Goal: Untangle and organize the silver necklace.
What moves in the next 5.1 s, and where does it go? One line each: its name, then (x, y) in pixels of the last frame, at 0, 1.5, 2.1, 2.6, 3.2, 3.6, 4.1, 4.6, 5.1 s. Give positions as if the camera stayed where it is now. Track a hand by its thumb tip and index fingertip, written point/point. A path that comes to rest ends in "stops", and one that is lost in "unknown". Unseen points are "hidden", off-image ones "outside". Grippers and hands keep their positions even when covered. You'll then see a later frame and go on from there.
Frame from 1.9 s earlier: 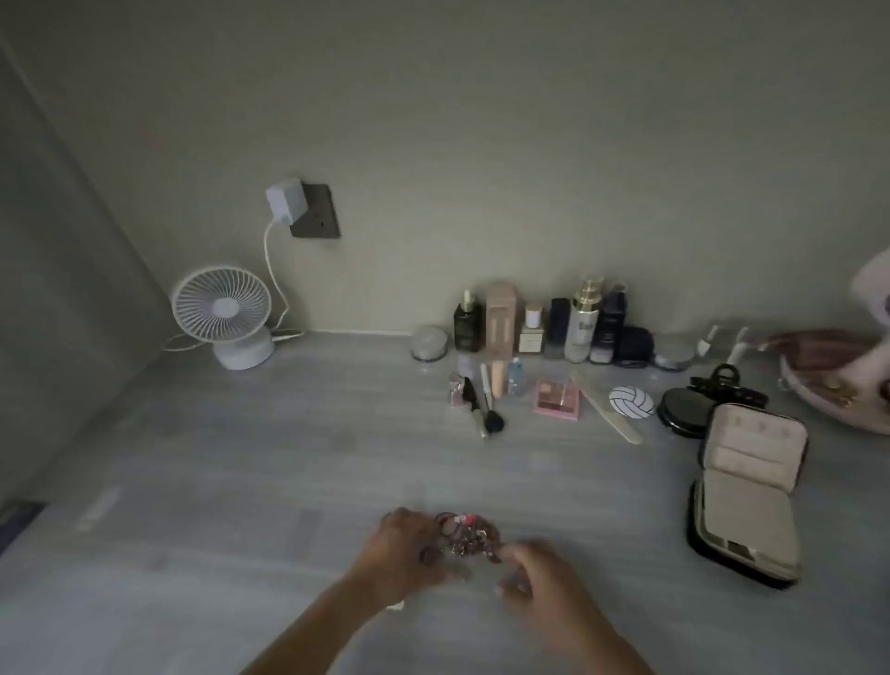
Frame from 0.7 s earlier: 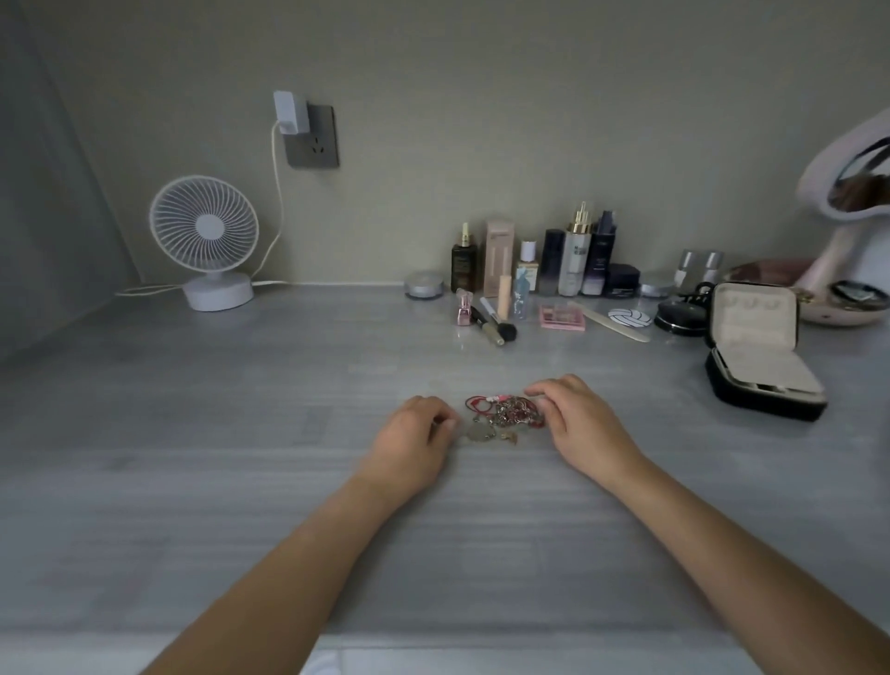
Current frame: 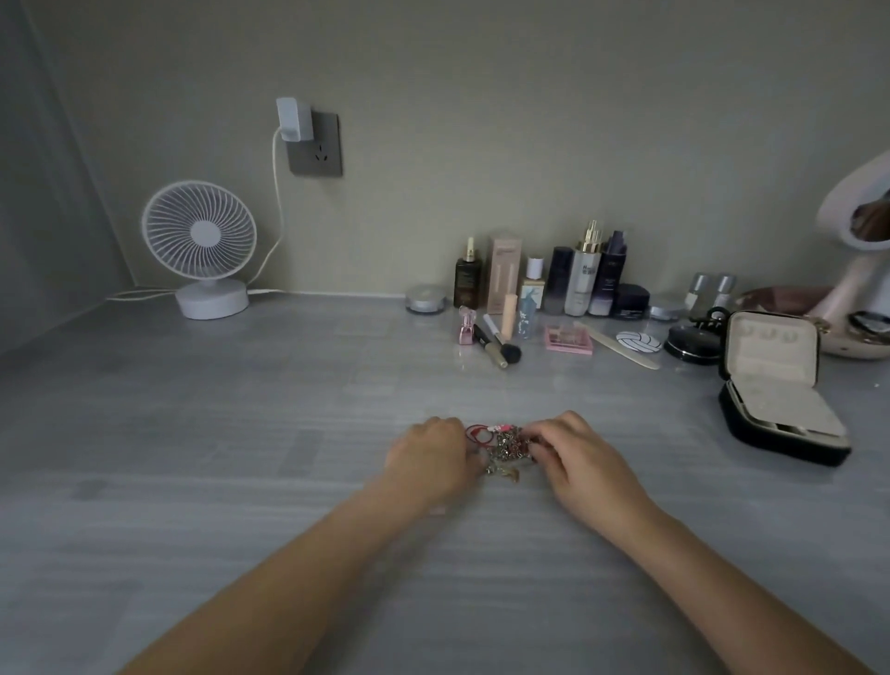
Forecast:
silver necklace with round pendant: (501, 452) (545, 385) (556, 378) (566, 386) (559, 382) (607, 365) (603, 323) (576, 246) (499, 388)
left hand: (482, 450)/(455, 447) (513, 407)/(520, 416) (501, 400)/(506, 411) (508, 389)/(504, 416) (459, 344)/(457, 371) (455, 346)/(448, 374) (452, 354)/(463, 363) (482, 391)/(485, 391) (485, 365)/(488, 368)
right hand: (528, 443)/(520, 428) (559, 378)/(558, 376) (566, 371)/(567, 368) (603, 355)/(605, 349) (635, 345)/(644, 346) (642, 340)/(656, 346) (628, 290)/(642, 296) (626, 183)/(637, 182) (490, 360)/(492, 359)

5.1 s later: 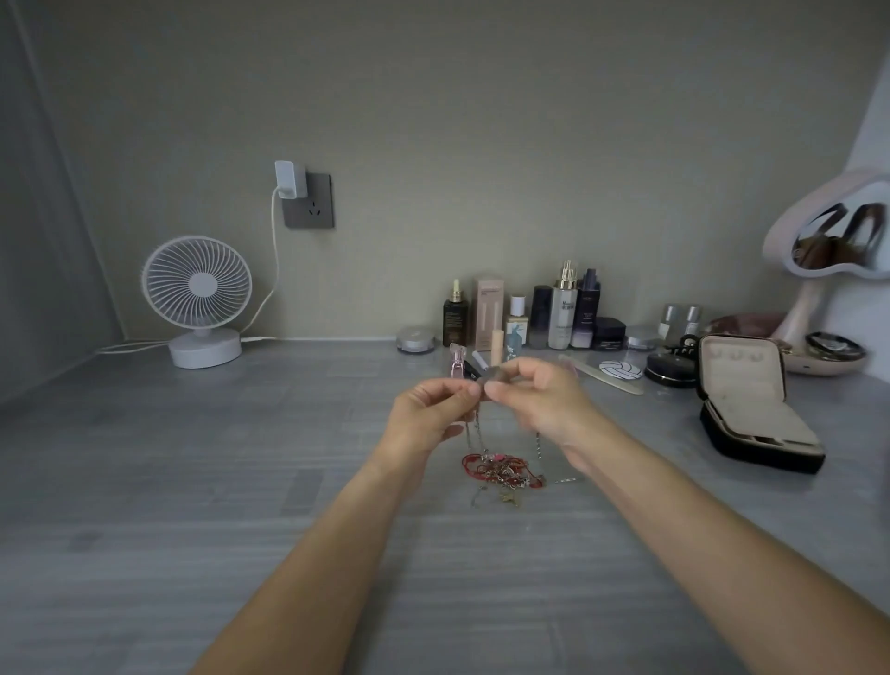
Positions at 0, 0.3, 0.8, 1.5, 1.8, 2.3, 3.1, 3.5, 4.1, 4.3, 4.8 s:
silver necklace with round pendant: (494, 411) (494, 418) (521, 396) (527, 400) (533, 407) (523, 411) (495, 373) (509, 355) (511, 403) (506, 431) (503, 432)
left hand: (479, 389)/(482, 391) (477, 391)/(478, 395) (503, 432)/(506, 424) (485, 399)/(493, 407) (468, 387)/(473, 397) (481, 411)/(487, 415) (491, 390)/(499, 395) (460, 380)/(465, 385) (433, 409)/(433, 419) (427, 419)/(425, 432) (413, 419)/(410, 413)
right hand: (484, 384)/(485, 383) (485, 392)/(495, 380) (512, 364)/(524, 350) (518, 358)/(530, 346) (522, 380)/(534, 367) (519, 362)/(523, 358) (502, 322)/(504, 322) (554, 314)/(562, 312) (580, 383)/(584, 379) (579, 415)/(580, 411) (578, 420)/(581, 409)

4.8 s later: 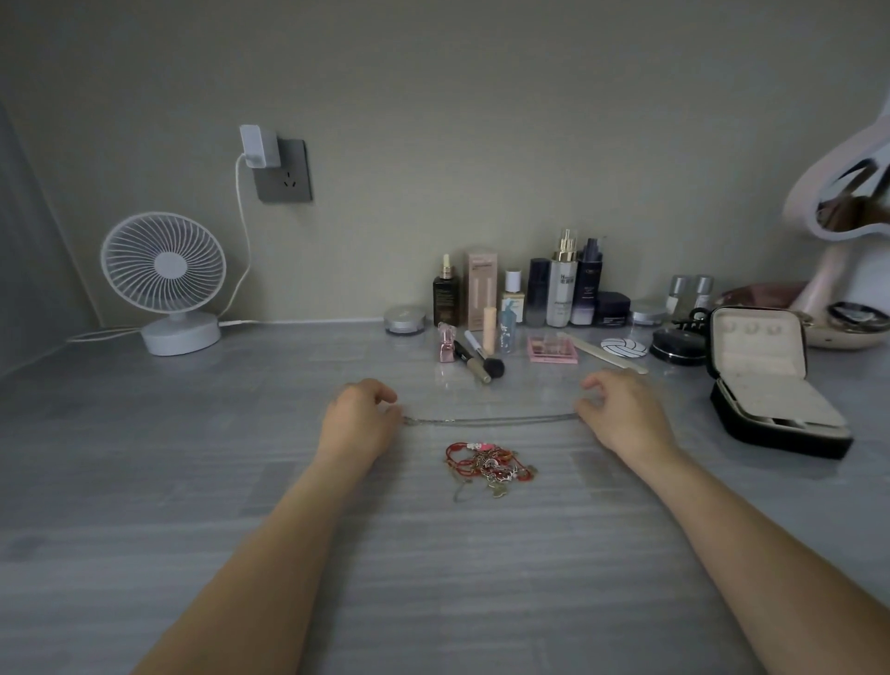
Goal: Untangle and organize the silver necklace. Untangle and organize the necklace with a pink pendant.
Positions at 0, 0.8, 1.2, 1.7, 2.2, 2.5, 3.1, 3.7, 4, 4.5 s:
silver necklace with round pendant: (489, 419) (506, 430) stops
chain necklace with pink pendant: (488, 455) (488, 455) (488, 455) (470, 458) (500, 385) (497, 392) (508, 383) (521, 387) (520, 380) (531, 380)
red cord jewelry: (480, 462) (480, 462) (480, 462) (480, 462) (464, 451) (457, 452) (469, 491) (469, 491) (448, 476) (442, 463)
necklace with gold pendant: (499, 482) (499, 482) (499, 482) (499, 482) (499, 482) (499, 482) (499, 482) (499, 482) (462, 490) (457, 463)
left hand: (395, 405)/(393, 399) (474, 454)/(470, 450) (456, 455)/(446, 455) (465, 439)/(462, 438) (486, 389)/(502, 400) (464, 387)/(478, 404) (500, 386)/(510, 395) (495, 371)/(489, 411) (475, 360)/(455, 413) (460, 357)/(481, 373)
right hand: (576, 402)/(580, 391) (506, 432)/(499, 432) (492, 446)/(481, 437) (467, 437)/(466, 433) (500, 371)/(502, 371) (514, 360)/(513, 355) (519, 352)/(517, 353) (530, 348)/(526, 358) (564, 328)/(572, 335) (593, 317)/(600, 323)

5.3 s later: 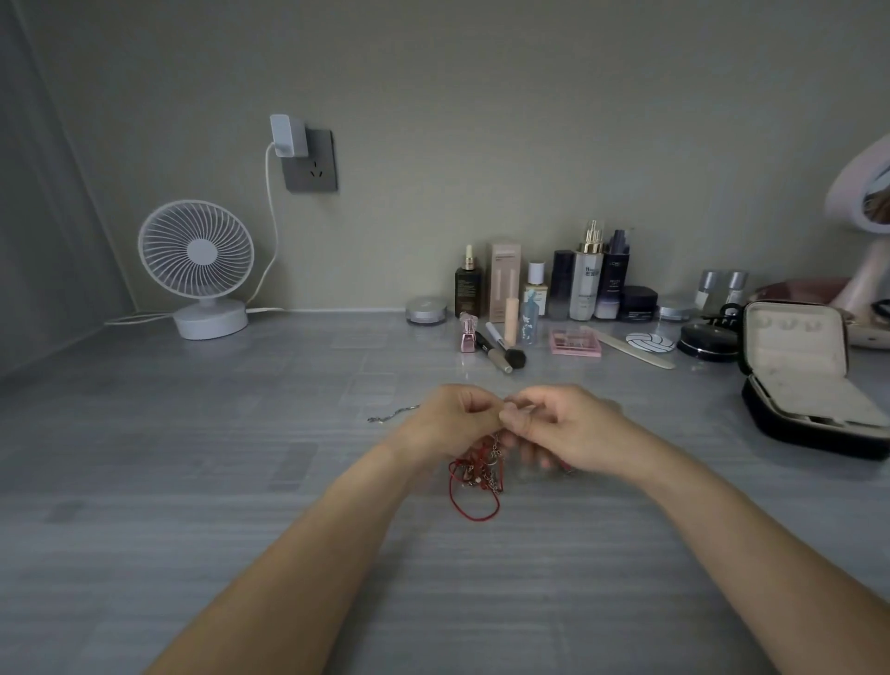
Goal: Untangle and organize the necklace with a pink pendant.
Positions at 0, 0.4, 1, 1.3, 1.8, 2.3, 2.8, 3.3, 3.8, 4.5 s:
chain necklace with pink pendant: (521, 443) (531, 428) (550, 406) (546, 435) (550, 433) (548, 433) (549, 438) (545, 431) (554, 398) (548, 451)
red cord jewelry: (474, 482) (476, 480) (478, 471) (472, 477) (474, 482) (472, 482) (465, 487) (434, 479) stops
left hand: (516, 409)/(522, 424) (502, 439)/(510, 442) (507, 399)/(523, 409) (512, 400)/(518, 413) (515, 406)/(527, 417) (506, 408)/(515, 424) (516, 420)/(525, 435) (497, 438)/(497, 414) (483, 367)/(490, 396) (544, 414)/(561, 451)
right hand: (494, 417)/(492, 421) (531, 378)/(529, 384) (536, 370)/(538, 373) (522, 386)/(521, 385) (528, 373)/(529, 377) (522, 383)/(520, 383) (515, 389)/(515, 391) (526, 370)/(522, 368) (560, 340)/(553, 349) (518, 431)/(553, 463)

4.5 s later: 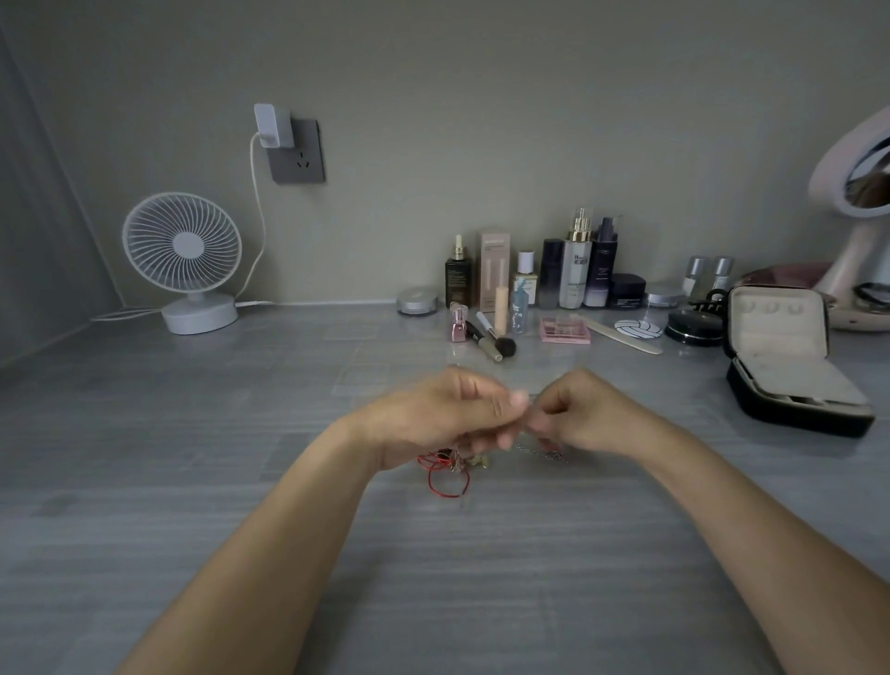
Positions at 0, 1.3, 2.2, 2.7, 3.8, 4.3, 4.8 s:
chain necklace with pink pendant: (535, 434) (534, 451) (535, 452) (531, 471) (492, 362) (513, 319) (493, 331)
left hand: (531, 397)/(548, 433) (491, 379)/(489, 405) (466, 345)/(451, 372) (514, 407)/(506, 440) (486, 335)/(500, 357) (428, 326)/(437, 345) (415, 334)/(412, 351)
right hand: (507, 416)/(542, 446) (516, 356)/(508, 351) (510, 388)/(505, 386) (538, 447)/(541, 439) (589, 311)/(597, 310) (630, 308)/(639, 305) (605, 332)/(605, 330)

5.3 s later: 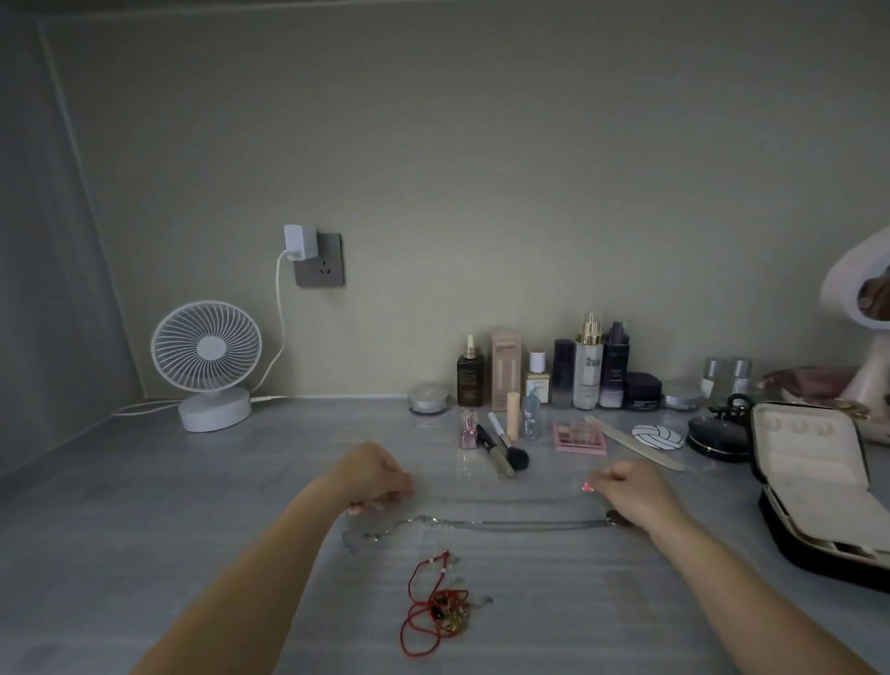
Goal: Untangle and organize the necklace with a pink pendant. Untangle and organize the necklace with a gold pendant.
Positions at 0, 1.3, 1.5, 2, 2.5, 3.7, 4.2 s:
chain necklace with pink pendant: (487, 500) (515, 501) (509, 501) (500, 505) stops
necklace with gold pendant: (451, 611) (451, 611) (451, 611) (451, 611) (451, 611) (469, 610) (472, 600)
left hand: (415, 486)/(404, 499) (432, 508)/(423, 505) (407, 508)/(402, 508) (425, 508)/(420, 497) (451, 563)/(451, 566) (460, 575)/(464, 577) (467, 575)/(471, 565)
right hand: (585, 480)/(587, 494) (630, 483)/(625, 493) (633, 485)/(625, 495) (618, 486)/(613, 484) (496, 548)/(501, 548) (474, 607)/(467, 595) (474, 575)/(473, 572)

